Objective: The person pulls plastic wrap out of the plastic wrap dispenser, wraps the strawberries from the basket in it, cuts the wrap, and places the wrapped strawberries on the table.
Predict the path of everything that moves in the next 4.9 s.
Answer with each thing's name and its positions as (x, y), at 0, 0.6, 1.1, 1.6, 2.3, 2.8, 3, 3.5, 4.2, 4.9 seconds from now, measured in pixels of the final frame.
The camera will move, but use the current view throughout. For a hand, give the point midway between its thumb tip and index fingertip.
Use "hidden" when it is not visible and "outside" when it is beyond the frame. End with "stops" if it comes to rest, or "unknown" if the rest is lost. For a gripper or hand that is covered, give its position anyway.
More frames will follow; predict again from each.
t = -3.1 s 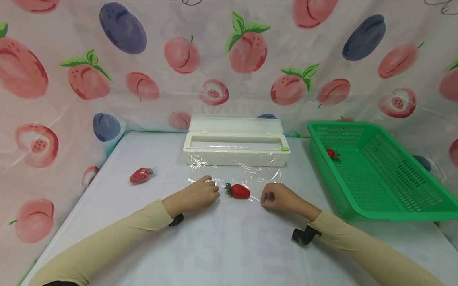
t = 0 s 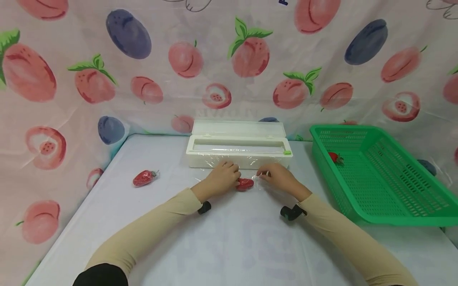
red strawberry: (245, 184) (244, 184) (246, 184) (246, 182) (243, 178) (245, 179) (246, 180) (245, 175) (245, 169) (246, 164)
clear plastic wrap sheet: (248, 173) (243, 171) (244, 169) (245, 170) (241, 168) (245, 168) (246, 168) (245, 166) (245, 164) (246, 162)
left hand: (240, 180) (239, 179) (245, 180) (242, 179) (233, 176) (240, 177) (242, 179) (242, 176) (245, 167) (242, 163)
right hand: (259, 176) (247, 182) (248, 179) (251, 173) (250, 180) (250, 182) (250, 181) (255, 174) (250, 169) (251, 165)

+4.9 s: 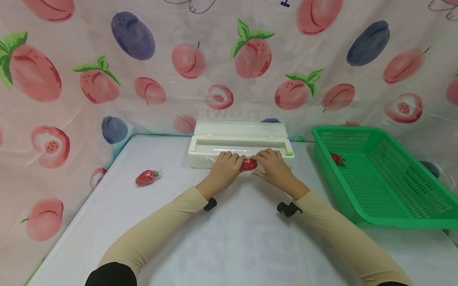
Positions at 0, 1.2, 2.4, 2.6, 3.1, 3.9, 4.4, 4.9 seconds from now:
red strawberry: (248, 164) (245, 171) stops
clear plastic wrap sheet: (248, 162) (246, 165) (244, 168) (257, 168) stops
left hand: (244, 164) (239, 167) (233, 176) (234, 176) (250, 166) (286, 151) stops
right hand: (252, 166) (254, 173) (260, 177) (262, 174) (280, 155) stops

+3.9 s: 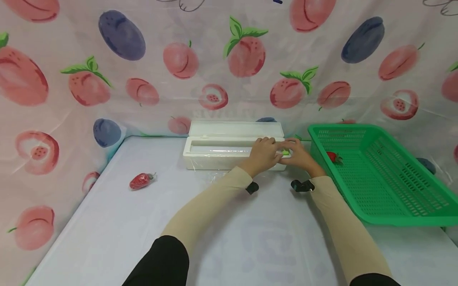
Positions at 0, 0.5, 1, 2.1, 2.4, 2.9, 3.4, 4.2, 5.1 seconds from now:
green slide cutter: (286, 153) (286, 153) (283, 151) (264, 150) (258, 150) (233, 150) (209, 151) (189, 151) (188, 151)
left hand: (282, 151) (284, 153) (283, 152) (272, 153) (263, 152) (238, 153) (215, 152) (190, 152) (211, 154)

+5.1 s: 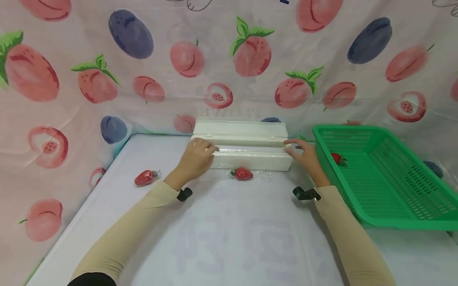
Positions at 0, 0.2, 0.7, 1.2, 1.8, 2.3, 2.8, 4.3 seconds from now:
red strawberry: (243, 174) (243, 174) (244, 174) (244, 181) (245, 183) (245, 191) stops
clear plastic wrap sheet: (243, 170) (243, 170) (244, 168) (244, 173) (244, 175) (244, 181) (246, 190) (245, 189)
left hand: (216, 153) (236, 168) (239, 172) (238, 180) (237, 183) (237, 191) stops
right hand: (282, 148) (263, 162) (251, 176) (251, 182) (253, 186) (254, 193) (250, 194) (248, 191)

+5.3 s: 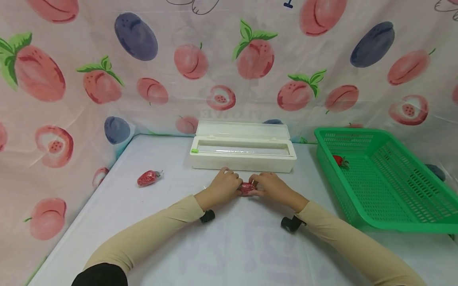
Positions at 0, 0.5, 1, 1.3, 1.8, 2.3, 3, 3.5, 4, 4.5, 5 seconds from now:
left hand: (242, 189) (242, 190) (240, 187) (243, 188) (242, 189) (240, 189) (243, 189) (237, 187) (244, 185) (245, 187) (239, 198)
right hand: (251, 189) (251, 190) (252, 189) (253, 188) (252, 190) (251, 191) (251, 192) (255, 188) (260, 186) (255, 189) (257, 190)

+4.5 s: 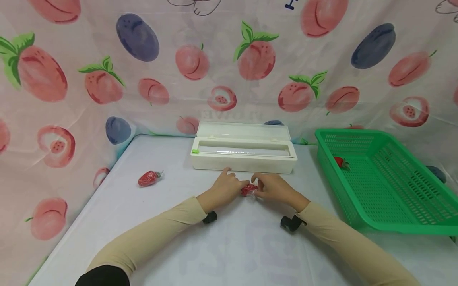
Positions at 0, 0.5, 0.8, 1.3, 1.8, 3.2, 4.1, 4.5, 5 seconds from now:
red strawberry: (248, 190) (252, 190) (253, 190) (253, 188) (247, 192) (247, 185) (203, 177) (174, 182) (159, 189)
clear plastic wrap sheet: (248, 191) (245, 193) (247, 193) (250, 192) (247, 193) (247, 185) (203, 177) (174, 182) (159, 189)
left hand: (245, 187) (239, 199) (241, 198) (244, 192) (243, 190) (239, 183) (195, 179) (168, 185) (153, 194)
right hand: (255, 190) (258, 191) (259, 193) (258, 193) (249, 195) (252, 185) (208, 178) (182, 183) (167, 188)

